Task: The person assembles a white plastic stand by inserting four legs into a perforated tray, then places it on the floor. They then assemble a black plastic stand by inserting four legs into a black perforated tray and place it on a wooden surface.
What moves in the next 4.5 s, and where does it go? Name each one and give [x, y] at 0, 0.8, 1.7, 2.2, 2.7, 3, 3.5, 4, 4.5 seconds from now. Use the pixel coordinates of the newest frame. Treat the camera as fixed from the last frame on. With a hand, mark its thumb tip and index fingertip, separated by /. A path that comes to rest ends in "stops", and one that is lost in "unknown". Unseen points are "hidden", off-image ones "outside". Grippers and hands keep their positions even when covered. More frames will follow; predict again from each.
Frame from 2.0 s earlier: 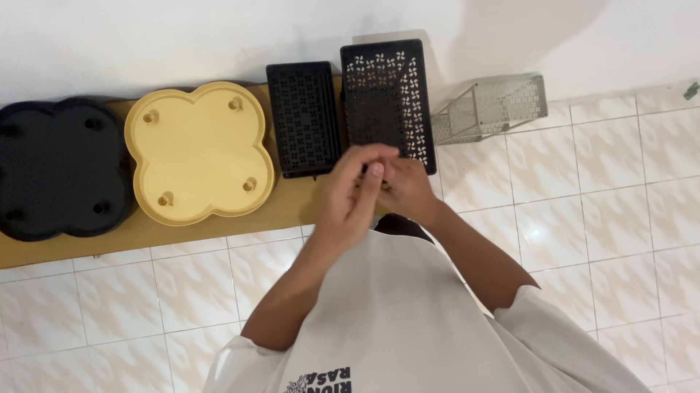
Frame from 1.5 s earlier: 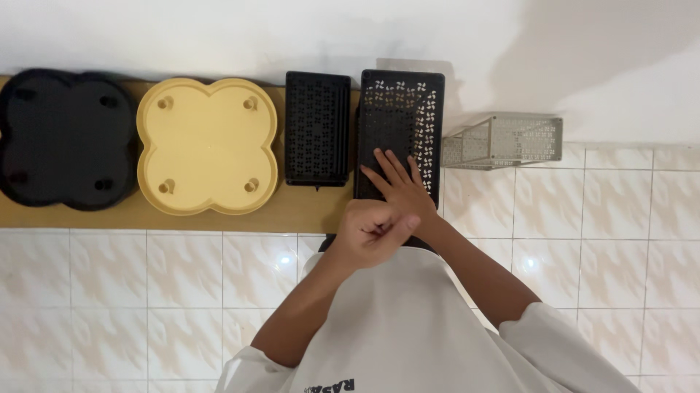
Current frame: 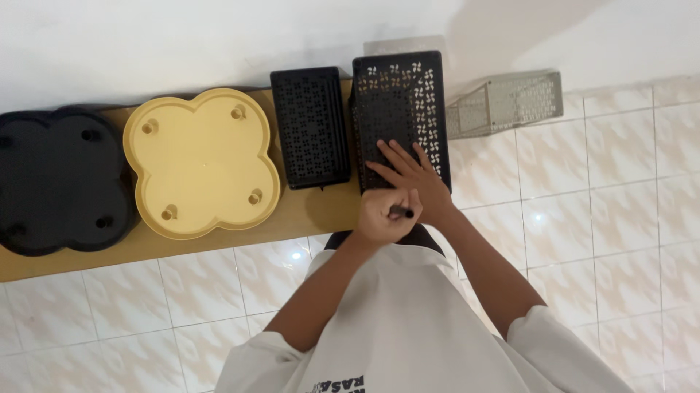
black plastic leg: [400, 211] [391, 212] [390, 220] [382, 194] stops
black plastic leg: hidden hidden hidden hidden hidden [255, 39] [528, 200] [487, 169] [487, 179]
left hand: [420, 196]/[393, 214] [410, 197]/[387, 212] [405, 199]/[382, 213] [337, 131]/[321, 129] [322, 136]/[312, 130] [292, 112]/[280, 94] [440, 237]/[447, 210] [445, 195]/[445, 175] [449, 189]/[451, 178]
right hand: [382, 202]/[371, 164] [377, 204]/[371, 162] [380, 199]/[371, 162] [373, 209]/[367, 163] [385, 215]/[389, 172] [449, 173]/[465, 140] [481, 203]/[485, 187] [482, 173]/[485, 163] [489, 177]/[491, 170]

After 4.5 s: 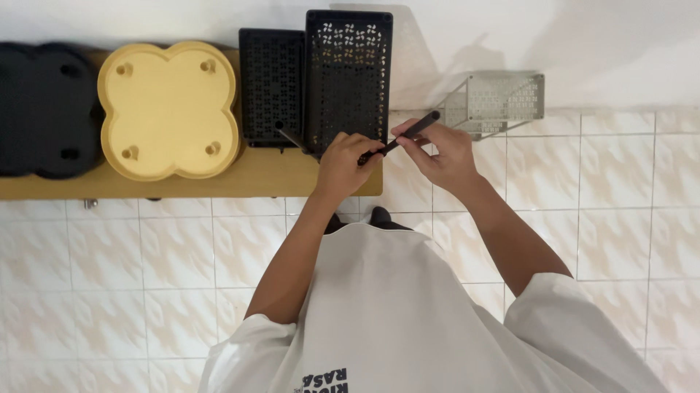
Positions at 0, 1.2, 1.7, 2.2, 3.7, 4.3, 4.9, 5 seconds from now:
black perforated tray: [348, 84] [348, 84] [348, 84] [335, 81] [345, 85] [346, 95] [358, 98] [358, 100]
black plastic leg: [293, 140] [293, 140] [283, 142] [277, 149] [282, 147] [275, 167] [283, 155] [283, 155]
black plastic leg: [398, 139] [408, 139] [388, 131] [378, 134] [374, 138] [386, 160] [390, 152] [390, 152]
left hand: [379, 157]/[381, 146] [313, 168]/[286, 157] [320, 129]/[291, 148] [310, 134]/[294, 146] [320, 145]/[302, 146] [315, 153]/[289, 175] [298, 100]/[292, 100] [308, 108]/[300, 108]
right hand: [400, 137]/[400, 128] [413, 143]/[432, 94] [402, 119]/[399, 142] [376, 125]/[375, 145] [369, 153]/[383, 150] [374, 158]/[393, 182] [378, 160]/[404, 136] [378, 161]/[401, 136]

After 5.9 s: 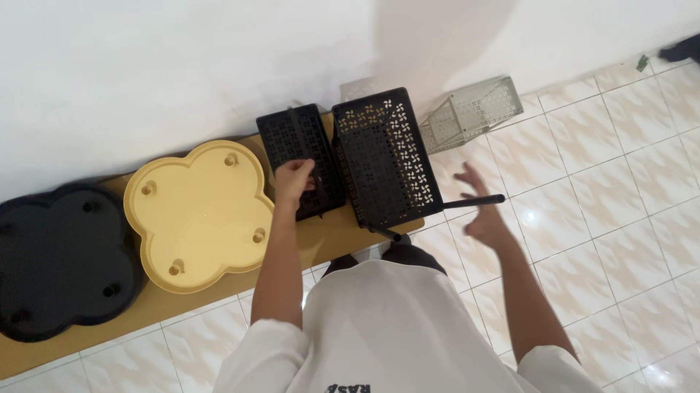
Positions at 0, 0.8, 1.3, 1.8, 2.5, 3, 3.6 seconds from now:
black perforated tray: [387, 158] [399, 162] [397, 165] [399, 165] [380, 182] [386, 181] [386, 181]
black plastic leg: [302, 147] [482, 56] [456, 53] [437, 54] [430, 72] [431, 64] [431, 78]
left hand: [312, 159]/[311, 162] [417, 155]/[409, 124] [418, 163]/[409, 129] [417, 152]/[406, 121] [471, 65]/[445, 77] [471, 59]/[446, 74] [461, 65]/[440, 87]
right hand: [460, 221]/[466, 162] outside/[513, 32] outside/[480, 32] [432, 24]/[438, 50] [382, 116]/[385, 98] [385, 114]/[385, 99] [383, 94]/[394, 79]

